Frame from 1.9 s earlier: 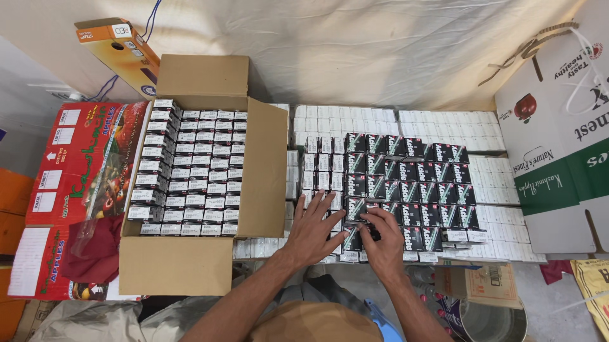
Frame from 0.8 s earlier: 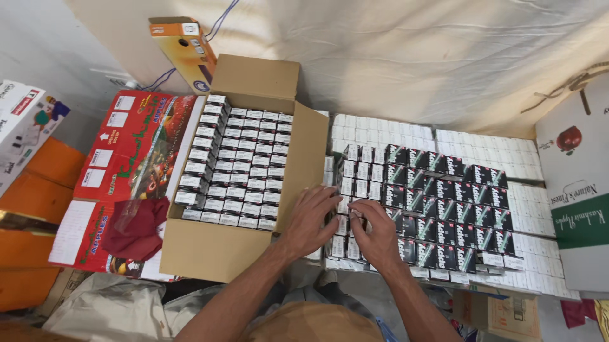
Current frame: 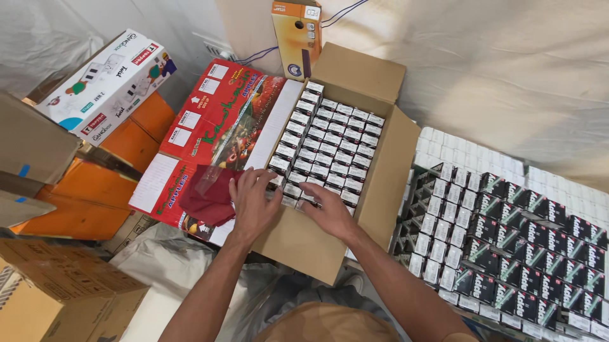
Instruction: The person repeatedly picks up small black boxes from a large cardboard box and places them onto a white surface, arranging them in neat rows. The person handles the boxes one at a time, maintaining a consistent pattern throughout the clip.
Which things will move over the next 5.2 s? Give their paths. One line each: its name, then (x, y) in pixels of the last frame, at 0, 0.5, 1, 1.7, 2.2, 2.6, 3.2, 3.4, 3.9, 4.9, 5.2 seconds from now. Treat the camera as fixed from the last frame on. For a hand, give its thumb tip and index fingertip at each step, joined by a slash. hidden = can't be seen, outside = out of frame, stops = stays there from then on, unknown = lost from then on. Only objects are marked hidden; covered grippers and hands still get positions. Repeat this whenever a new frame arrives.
small black box with white end: (275, 180) (275, 180) (275, 182) (275, 182) (324, 187) (403, 210) (521, 276) (510, 273) (504, 264) (500, 260) (500, 260)
left hand: (279, 191)/(277, 177) (278, 188)/(261, 176) (282, 189)/(263, 179) (279, 192)/(266, 174) (315, 175)/(330, 169) (397, 197)/(406, 193) (492, 271)/(504, 242) (489, 277)/(503, 248) (484, 268)/(492, 250) (474, 257)/(484, 236) (433, 240)/(441, 216)
right hand: (302, 204)/(300, 184) (285, 199)/(285, 176) (286, 200)/(284, 181) (289, 206)/(287, 187) (325, 207)/(342, 175) (403, 229)/(425, 197) (512, 290)/(548, 271) (505, 291)/(535, 270) (504, 280)/(522, 262) (525, 269)/(539, 252) (453, 227)/(460, 205)

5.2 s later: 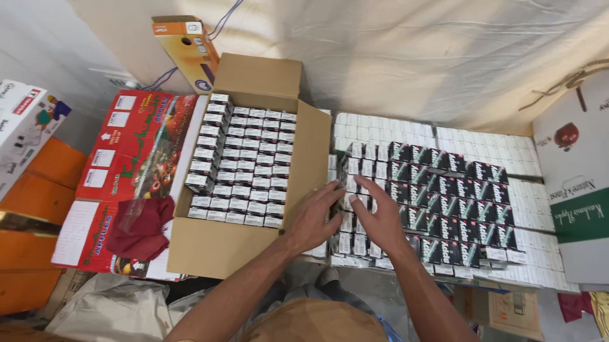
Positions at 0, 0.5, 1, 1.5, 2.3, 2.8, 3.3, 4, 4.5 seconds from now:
small black box with white end: (197, 181) (197, 181) (195, 180) (218, 179) (260, 175) (324, 194) (386, 226) (396, 239) (396, 239)
left hand: (342, 215)/(345, 191) (238, 196)/(239, 189) (190, 195)/(175, 181) (200, 195)/(203, 186) (246, 184)/(246, 170) (301, 182)/(313, 192) (376, 219)/(371, 209) (379, 257)/(390, 223) (378, 258)/(388, 223)
right hand: (352, 198)/(354, 177) (242, 192)/(236, 176) (205, 191)/(205, 176) (207, 188)/(226, 175) (252, 194)/(269, 162) (313, 207)/(320, 176) (384, 243)/(400, 211) (400, 253)/(404, 237) (401, 252)/(405, 236)

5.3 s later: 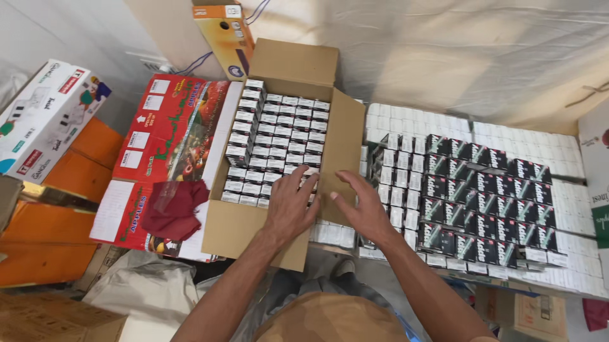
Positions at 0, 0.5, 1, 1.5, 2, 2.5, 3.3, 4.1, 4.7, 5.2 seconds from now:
small black box with white end: (236, 153) (236, 153) (248, 156) (253, 164) (298, 185) (410, 204) (454, 242) stops
left hand: (318, 197)/(318, 175) (235, 177)/(220, 155) (236, 176)/(234, 160) (248, 175)/(243, 152) (285, 173)/(300, 175) (382, 203)/(384, 186) (432, 254)/(449, 235) (434, 254)/(450, 233) (334, 199)/(337, 181) (239, 155)/(226, 146)
right hand: (333, 196)/(336, 173) (248, 174)/(254, 155) (246, 167)/(256, 147) (261, 165)/(257, 166) (295, 203)/(304, 161) (410, 225)/(426, 190) (463, 261)/(472, 234) (479, 254)/(485, 231) (352, 180)/(351, 159) (256, 161)/(259, 137)

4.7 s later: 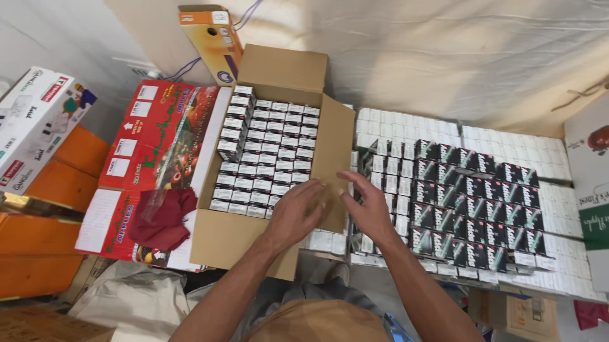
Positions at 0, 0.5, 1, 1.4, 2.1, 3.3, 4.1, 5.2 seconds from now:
small black box with white end: (227, 148) (227, 148) (227, 160) (235, 163) (344, 182) (471, 181) (449, 175) (449, 175)
left hand: (321, 208)/(325, 189) (225, 165)/(212, 156) (228, 153)/(212, 156) (227, 165)/(224, 163) (333, 172)/(342, 171) (470, 208)/(471, 178) (448, 187)/(443, 165) (249, 157)/(239, 145)
right hand: (339, 189)/(337, 167) (243, 171)/(246, 146) (233, 169)/(234, 145) (241, 178)/(238, 159) (335, 200)/(347, 160) (471, 193)/(482, 177) (490, 177)/(474, 203) (260, 142)/(257, 138)

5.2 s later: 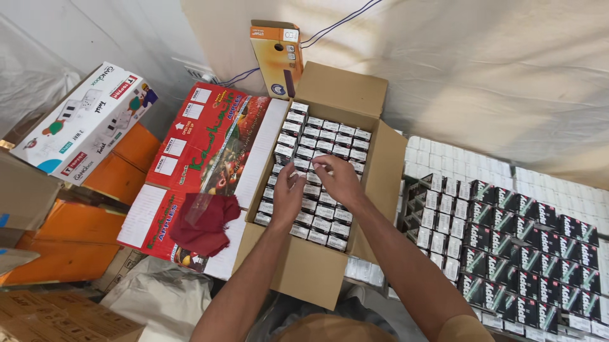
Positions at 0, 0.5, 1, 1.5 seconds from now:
small black box with white end: (284, 153) (283, 154) (284, 168) (315, 172)
left hand: (304, 178)/(293, 163) (277, 161)/(273, 160) (289, 167)/(282, 165) (304, 164)/(304, 162)
right hand: (316, 164)/(313, 159) (288, 169)/(291, 151) (294, 185)/(291, 183) (339, 187)/(332, 164)

